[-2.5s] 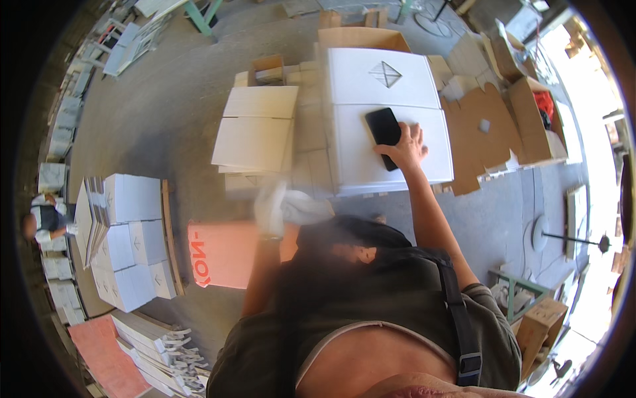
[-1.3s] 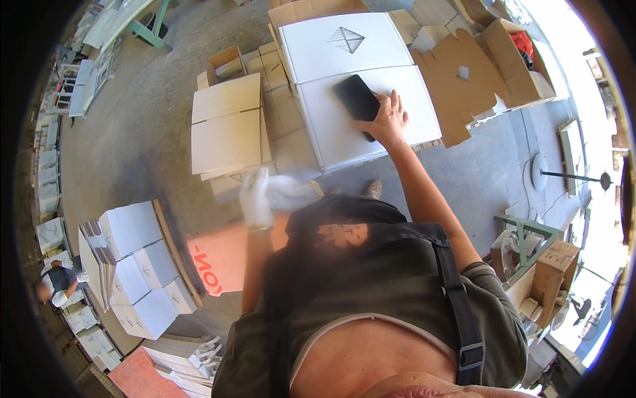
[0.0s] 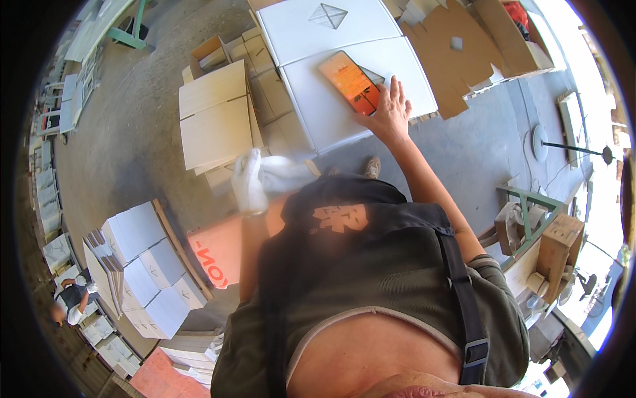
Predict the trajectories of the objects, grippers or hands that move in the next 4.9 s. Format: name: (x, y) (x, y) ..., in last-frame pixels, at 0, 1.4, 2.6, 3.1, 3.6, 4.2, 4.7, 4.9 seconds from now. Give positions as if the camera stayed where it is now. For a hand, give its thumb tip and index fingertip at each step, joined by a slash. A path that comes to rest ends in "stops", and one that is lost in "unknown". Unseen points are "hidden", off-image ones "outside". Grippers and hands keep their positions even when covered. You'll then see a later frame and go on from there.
left hand: (252, 150)/(256, 152) (267, 149)/(269, 150) (256, 160)/(261, 159) (251, 160)/(256, 158) (246, 160)/(253, 157) (246, 159)/(247, 158) (243, 162)/(246, 160) (238, 170)/(239, 168)
right hand: (355, 118)/(380, 87) (359, 120)/(382, 90) (394, 105)/(402, 92) (388, 106)/(394, 94) (388, 108)/(394, 95) (379, 122)/(389, 104) (365, 121)/(373, 101) (360, 118)/(368, 97)

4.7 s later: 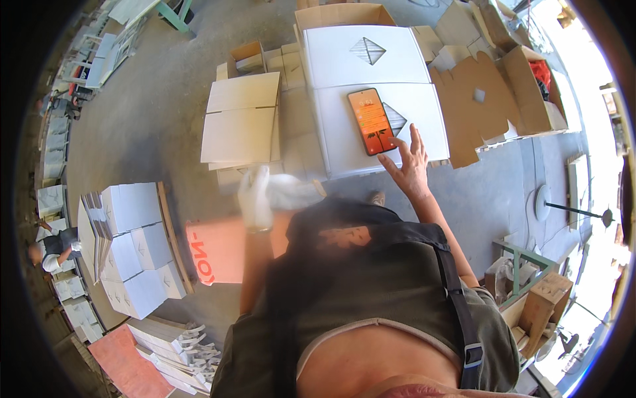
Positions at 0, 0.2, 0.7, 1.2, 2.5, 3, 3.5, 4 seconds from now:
loose white work glove: (294, 191) (289, 194) (310, 202) (349, 257) (441, 303) (481, 291) (505, 306) (507, 309)
left hand: (262, 168)/(264, 167) (255, 174)/(256, 173) (267, 194)/(269, 193) (315, 275)/(313, 271) (436, 331)/(435, 327) (484, 309)/(481, 312) (514, 321)/(516, 315) (513, 329)/(512, 324)
right hand: (380, 156)/(392, 139) (377, 152)/(388, 134) (383, 160)/(383, 129) (377, 146)/(371, 115) (386, 259)/(377, 260) (396, 273)/(389, 279) (470, 321)/(466, 326) (448, 299)/(441, 301)

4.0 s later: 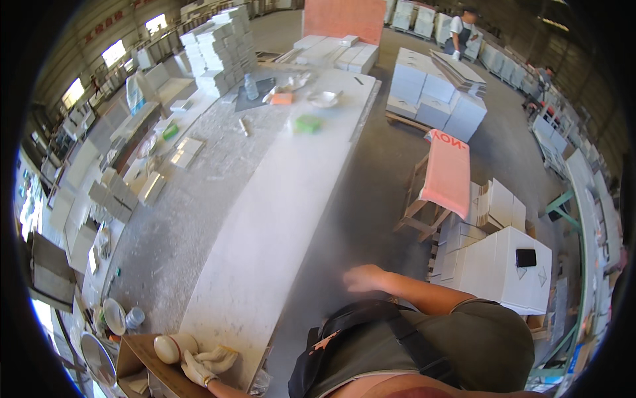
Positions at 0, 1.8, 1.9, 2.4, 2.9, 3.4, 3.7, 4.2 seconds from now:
loose white work glove: (220, 359) (365, 261) stops
cream lidded mug: (174, 348) (397, 218) (396, 218) (396, 220) (394, 215) (396, 217) stops
left hand: (183, 349)/(185, 352) (377, 230)/(376, 232) (377, 230)/(377, 232) (376, 235)/(377, 238) stops
right hand: (350, 290)/(347, 283) (391, 228)/(378, 213) (392, 228)/(378, 215) (385, 238)/(380, 207) (381, 238)/(382, 199) (388, 238)/(373, 198) (384, 239)/(375, 206) (382, 241)/(382, 197)

